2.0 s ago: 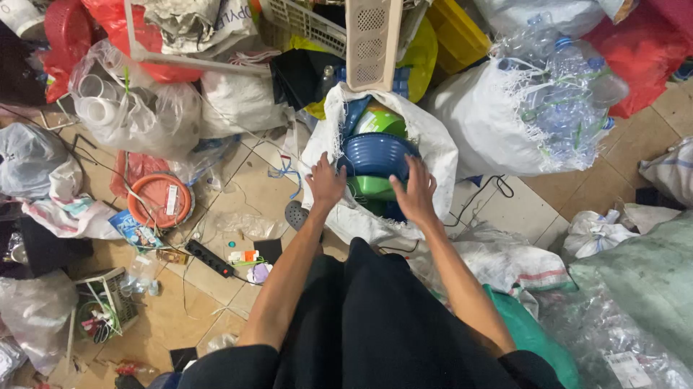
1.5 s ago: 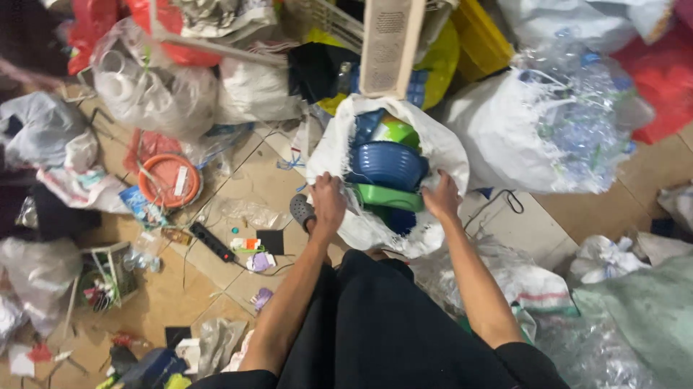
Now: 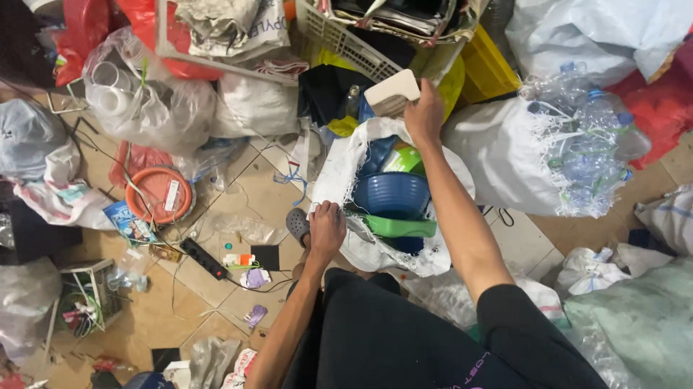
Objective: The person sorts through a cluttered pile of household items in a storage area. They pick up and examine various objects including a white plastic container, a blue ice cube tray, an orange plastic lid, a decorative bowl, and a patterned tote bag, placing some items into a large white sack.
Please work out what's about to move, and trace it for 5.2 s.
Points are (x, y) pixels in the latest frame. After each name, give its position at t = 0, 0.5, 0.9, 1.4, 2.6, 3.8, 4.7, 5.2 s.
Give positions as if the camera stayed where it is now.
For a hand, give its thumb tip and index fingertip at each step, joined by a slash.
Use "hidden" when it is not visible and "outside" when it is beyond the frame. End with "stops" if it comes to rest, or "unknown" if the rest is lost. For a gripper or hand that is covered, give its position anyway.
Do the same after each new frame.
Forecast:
white woven sack of plastic bowls: (392, 197) (393, 196) (391, 194) (375, 209) stops
beige perforated plastic tray: (392, 93) (479, 75) (420, 51) (364, 54) stops
left hand: (341, 213)/(339, 211) (346, 205)/(342, 204) (347, 206)/(343, 205) (316, 220)/(314, 205) (238, 215)/(237, 204) (283, 194)/(285, 191) (276, 214)/(278, 215) (269, 221)/(266, 219)
right hand: (410, 98)/(425, 79) (510, 88)/(523, 74) (436, 66)/(443, 51) (307, 170)/(314, 151) (292, 182)/(296, 183) (309, 138)/(320, 139) (302, 157)/(310, 159) (288, 156)/(303, 156)

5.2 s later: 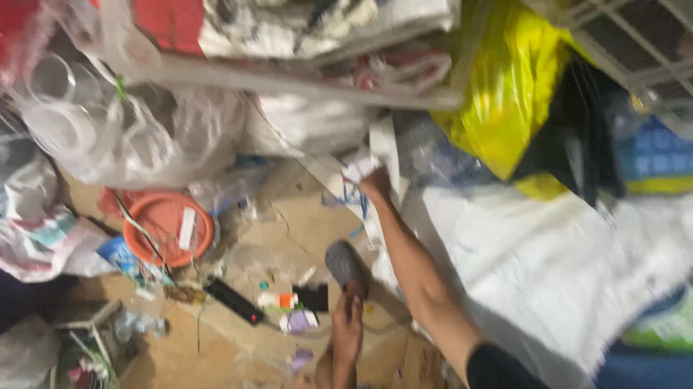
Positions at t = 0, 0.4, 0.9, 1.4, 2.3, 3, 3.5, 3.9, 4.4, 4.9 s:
white woven sack of plastic bowls: (563, 281) (563, 281) (563, 281) (563, 281) (561, 277) (573, 350) outside outside outside (347, 347)
left hand: (355, 300)/(346, 292) (333, 288)/(337, 285) (326, 296)/(326, 287) (376, 307)/(374, 295) (496, 309)/(472, 300) outside outside outside outside (165, 315)/(163, 312)
right hand: (355, 176)/(376, 172) (336, 175)/(363, 164) (357, 195)/(371, 172) (332, 181)/(326, 165) (680, 264)/(678, 254) (662, 301)/(647, 314) (691, 361)/(671, 354) (569, 372)/(563, 369) (473, 340)/(464, 343) (462, 265)/(459, 276)

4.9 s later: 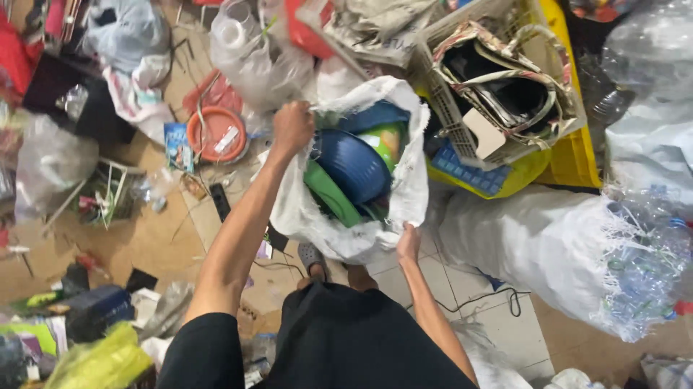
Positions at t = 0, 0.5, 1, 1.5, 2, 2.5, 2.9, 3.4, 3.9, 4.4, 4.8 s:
white woven sack of plastic bowls: (352, 171) (327, 147) (313, 152) (325, 149) (314, 144) (302, 144) stops
left hand: (312, 115)/(308, 117) (272, 112)/(260, 102) (306, 190)/(299, 193) (326, 189)/(294, 180) (315, 172)/(327, 181) (346, 210)/(347, 205) (433, 221)/(414, 197) (448, 236)/(433, 218) (481, 177)/(445, 160) (449, 162)/(409, 149) (507, 139)/(501, 123)
right hand: (407, 221)/(402, 232) (396, 188)/(393, 199) (408, 257)/(402, 257) (412, 332)/(407, 326) (393, 369)/(388, 361) (423, 360)/(418, 351) (491, 310)/(485, 300) (560, 315)/(550, 304) (624, 267)/(645, 254) outside outside

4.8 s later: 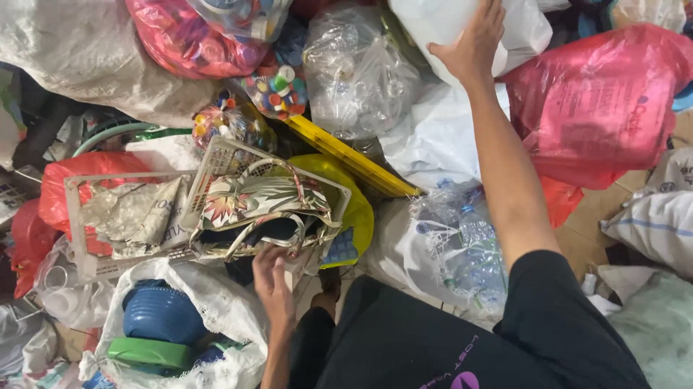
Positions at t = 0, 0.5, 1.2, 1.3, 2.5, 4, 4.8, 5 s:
white plastic jerrycan: (471, 32) (464, 143) (446, 234) (452, 241) outside outside outside outside
left hand: (276, 262)/(267, 248) (348, 220)/(336, 187) (357, 266)/(360, 234) (367, 277)/(369, 239) outside/(511, 364) outside outside outside
right hand: (433, 49)/outside (473, 180)/(485, 147) (435, 287)/(460, 246) (439, 296)/(469, 253) outside outside outside outside

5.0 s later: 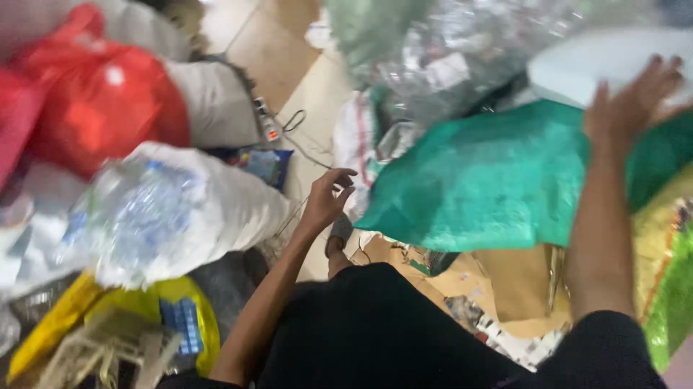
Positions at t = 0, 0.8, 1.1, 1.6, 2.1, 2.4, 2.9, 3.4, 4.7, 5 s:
gray plastic basket holding a floral tote bag: (114, 354) (114, 354) (114, 354) (105, 345) (107, 338) (108, 344) (91, 317) (97, 321) (88, 342) (80, 315)
left hand: (350, 190)/(351, 174) (121, 335)/(104, 331) outside (162, 371)/(164, 367) (163, 372)/(169, 370) (169, 382)/(175, 378) outside outside outside/(161, 382) outside/(157, 382)
right hand: (600, 86)/(662, 62) (164, 323)/(163, 313) (145, 359)/(115, 361) (97, 332)/(47, 308) (142, 345)/(79, 335) (147, 343)/(81, 334) (133, 305)/(103, 265) (123, 294)/(100, 270) (78, 294)/(84, 292) (79, 268)/(88, 269)

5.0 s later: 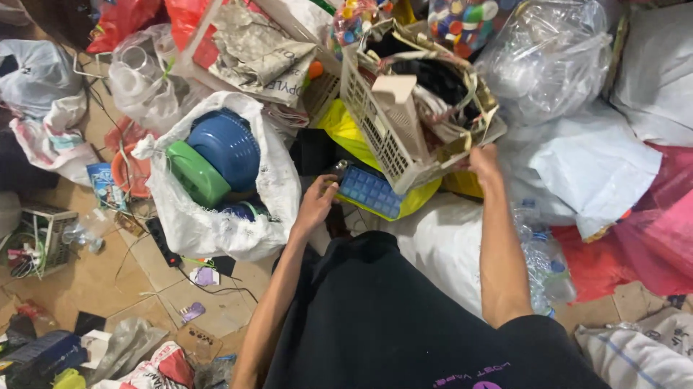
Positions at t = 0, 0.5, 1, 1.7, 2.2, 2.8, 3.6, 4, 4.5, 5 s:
gray plastic basket holding a floral tote bag: (420, 106) (420, 103) (415, 105) (395, 111) stops
pale plastic basket holding folded sacks: (258, 56) (258, 56) (258, 56) (258, 56) (263, 36) (240, 64) (250, 62) stops
left hand: (336, 184)/(336, 177) (356, 183)/(356, 178) (343, 180)/(341, 176) (275, 130)/(278, 125) (210, 33)/(188, 8) (200, 82)/(183, 57) (213, 141)/(208, 122) (210, 156)/(210, 144) (238, 119)/(243, 106) (248, 111)/(250, 97)
right hand: (469, 142)/(461, 141) (461, 155)/(457, 152) (455, 163)/(454, 165) (430, 190)/(426, 190) (426, 209)/(444, 210) (360, 220)/(365, 212) outside outside outside outside

